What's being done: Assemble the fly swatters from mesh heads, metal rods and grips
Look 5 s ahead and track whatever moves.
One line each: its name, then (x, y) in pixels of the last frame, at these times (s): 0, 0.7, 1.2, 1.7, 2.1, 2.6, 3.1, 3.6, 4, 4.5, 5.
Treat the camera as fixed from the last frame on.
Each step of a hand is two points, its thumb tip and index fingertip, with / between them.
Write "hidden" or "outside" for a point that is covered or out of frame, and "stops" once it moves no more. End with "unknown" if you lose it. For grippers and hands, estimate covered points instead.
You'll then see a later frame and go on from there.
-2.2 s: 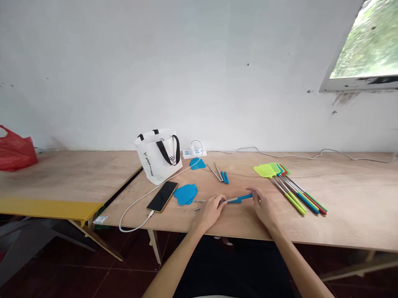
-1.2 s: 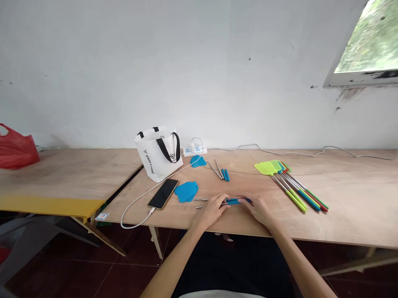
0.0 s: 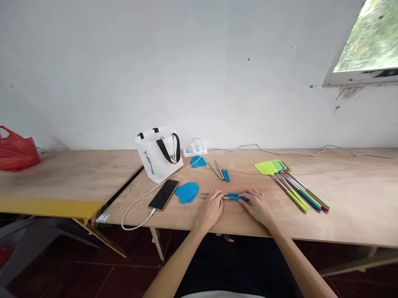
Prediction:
metal rod with blue grip: (224, 194) (224, 194) (225, 194) (226, 194) (228, 196) (228, 196) (229, 192) (237, 185) (237, 185) (236, 185) (237, 189)
blue mesh swatter head: (187, 191) (187, 191) (187, 191) (187, 191) (187, 191) (192, 191) (195, 179) (199, 182) (202, 184) (203, 185) (203, 189)
left hand: (221, 200)/(227, 197) (220, 202)/(229, 195) (220, 202)/(228, 195) (222, 202)/(228, 198) (203, 191)/(207, 185) (196, 200)/(190, 185) (203, 184)/(194, 166) (206, 189)/(200, 169) (209, 193)/(204, 171) (210, 195)/(206, 172) (207, 200)/(208, 176)
right hand: (240, 199)/(237, 199) (242, 200)/(235, 196) (242, 200)/(238, 197) (243, 201)/(238, 196) (248, 199)/(242, 193) (241, 200)/(237, 194) (238, 202)/(236, 200) (250, 192)/(245, 188) stops

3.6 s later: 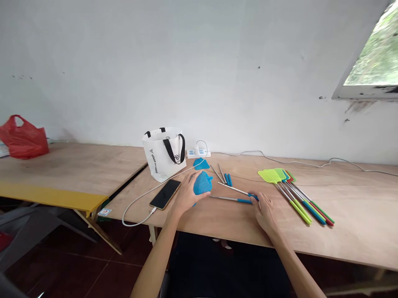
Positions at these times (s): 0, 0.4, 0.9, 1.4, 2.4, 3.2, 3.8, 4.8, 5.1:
metal rod with blue grip: (239, 190) (239, 190) (239, 190) (239, 194) (256, 204) (259, 206) (252, 206) (246, 209) (246, 209)
blue mesh swatter head: (202, 184) (205, 186) (206, 188) (206, 192) (216, 199) (218, 201) (217, 203) (210, 208) (210, 208)
blue mesh swatter head: (189, 199) (189, 199) (189, 199) (189, 199) (189, 199) (189, 199) (189, 199) (190, 194) (193, 185)
left hand: (208, 192)/(203, 171) (211, 196)/(207, 174) (212, 198)/(209, 175) (208, 203)/(211, 179) (221, 213)/(224, 193) (223, 213)/(226, 196) (222, 217)/(223, 196) (193, 198)/(189, 182) (194, 184)/(190, 171)
right hand: (252, 199)/(247, 194) (252, 198)/(247, 194) (252, 199)/(246, 193) (250, 200)/(245, 194) (241, 204)/(237, 200) (240, 205)/(234, 204) (235, 207)/(228, 204) (236, 205)/(235, 203) (236, 205)/(234, 206)

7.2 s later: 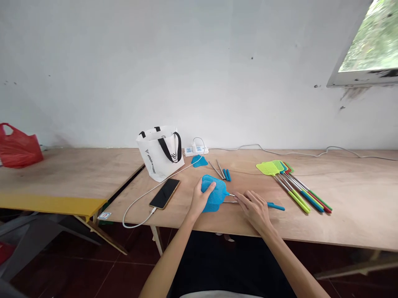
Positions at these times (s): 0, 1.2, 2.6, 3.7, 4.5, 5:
metal rod with blue grip: (249, 199) (249, 199) (242, 190) (238, 187) stops
metal rod with blue grip: (252, 204) (256, 205) (243, 203) (235, 200) stops
blue mesh swatter head: (211, 207) (211, 207) (208, 204) (198, 204) stops
blue mesh swatter head: (214, 190) (216, 191) (209, 187) (203, 183) stops
left hand: (216, 182)/(212, 185) (216, 184)/(213, 185) (208, 195)/(207, 186) (200, 192)/(199, 179) (198, 190)/(197, 183) (191, 188)/(196, 182)
right hand: (239, 198)/(233, 193) (241, 201)/(231, 195) (263, 193)/(258, 191) (257, 191)/(254, 188) stops

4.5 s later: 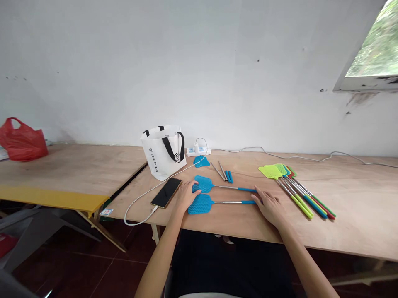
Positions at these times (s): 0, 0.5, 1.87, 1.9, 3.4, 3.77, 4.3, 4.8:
metal rod with blue grip: (236, 188) (237, 189) (237, 189) (237, 189) (242, 185) (240, 187) (244, 202) (229, 183)
blue mesh swatter head: (203, 185) (204, 185) (204, 185) (204, 185) (204, 179) (202, 170) (204, 183) (149, 167)
left hand: (199, 190)/(198, 183) (193, 188)/(197, 183) (195, 188)/(198, 184) (195, 188)/(198, 183) (200, 182)/(198, 175) (207, 179)/(206, 174) (231, 191)/(236, 195) (172, 167)/(176, 174)
right hand: (254, 196)/(255, 188) (257, 196)/(256, 188) (265, 198)/(258, 191) (265, 198)/(258, 191) (262, 191)/(261, 190) (254, 190)/(250, 191) (239, 202)/(234, 199) (266, 194)/(266, 195)

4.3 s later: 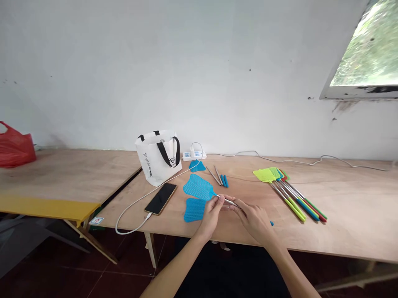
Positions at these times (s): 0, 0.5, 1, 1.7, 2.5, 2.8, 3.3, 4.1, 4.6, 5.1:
metal rod with blue grip: (239, 207) (225, 187) (227, 188) (236, 204) (236, 202) (229, 189) (231, 190) (237, 208) (231, 207) (229, 206)
blue mesh swatter head: (199, 188) (143, 173) (146, 172) (197, 186) (187, 181) (145, 174) (143, 173) (195, 190) (191, 186) (192, 185)
left hand: (226, 196)/(231, 200) (166, 172)/(171, 179) (167, 172)/(177, 178) (226, 195)/(236, 198) (210, 186)/(219, 194) (170, 173)/(178, 180) (168, 171)/(179, 180) (224, 197)/(237, 202) (219, 192)/(230, 199) (220, 193)/(231, 200)
right hand: (234, 207)/(229, 204) (261, 198)/(260, 199) (267, 201)/(265, 199) (233, 205)/(227, 205) (237, 204)/(235, 207) (265, 198)/(262, 200) (273, 198)/(275, 204) (233, 207)/(229, 209) (230, 209)/(225, 203) (230, 208)/(225, 204)

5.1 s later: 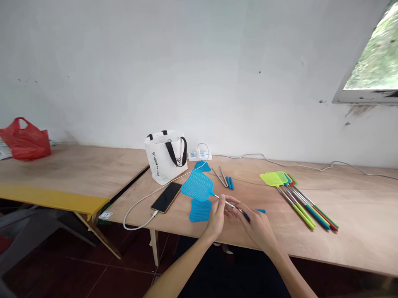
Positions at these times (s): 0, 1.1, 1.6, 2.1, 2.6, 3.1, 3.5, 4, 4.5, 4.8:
metal rod with blue grip: (235, 208) (240, 199) (233, 207) (232, 206) (233, 207) (236, 202) (239, 205) stops
metal rod with blue grip: (240, 210) (240, 210) (240, 210) (240, 210) (240, 210) (236, 212) (239, 216) (239, 208) (242, 206) (237, 196)
blue mesh swatter head: (200, 210) (200, 210) (200, 210) (200, 210) (200, 210) (201, 211) (201, 212) (203, 196) (200, 190) (184, 181)
blue mesh swatter head: (198, 185) (173, 175) (201, 183) (200, 183) (201, 186) (207, 194) (207, 194) (210, 191) (213, 196) (213, 196)
left hand: (226, 194)/(237, 202) (204, 181)/(214, 184) (227, 194)/(234, 199) (224, 193)/(232, 197) (230, 198)/(237, 199) (241, 211)/(245, 220) (244, 217)/(248, 228) (253, 234)/(255, 239) (225, 194)/(235, 200) (199, 181)/(208, 190)
right hand: (236, 210)/(231, 206) (264, 209)/(260, 211) (233, 208)/(228, 206) (232, 207)/(227, 206) (235, 208)/(230, 206) (248, 209)/(236, 200) (241, 209)/(238, 210) (240, 209)/(236, 211) (235, 209)/(230, 204) (251, 203)/(246, 204)

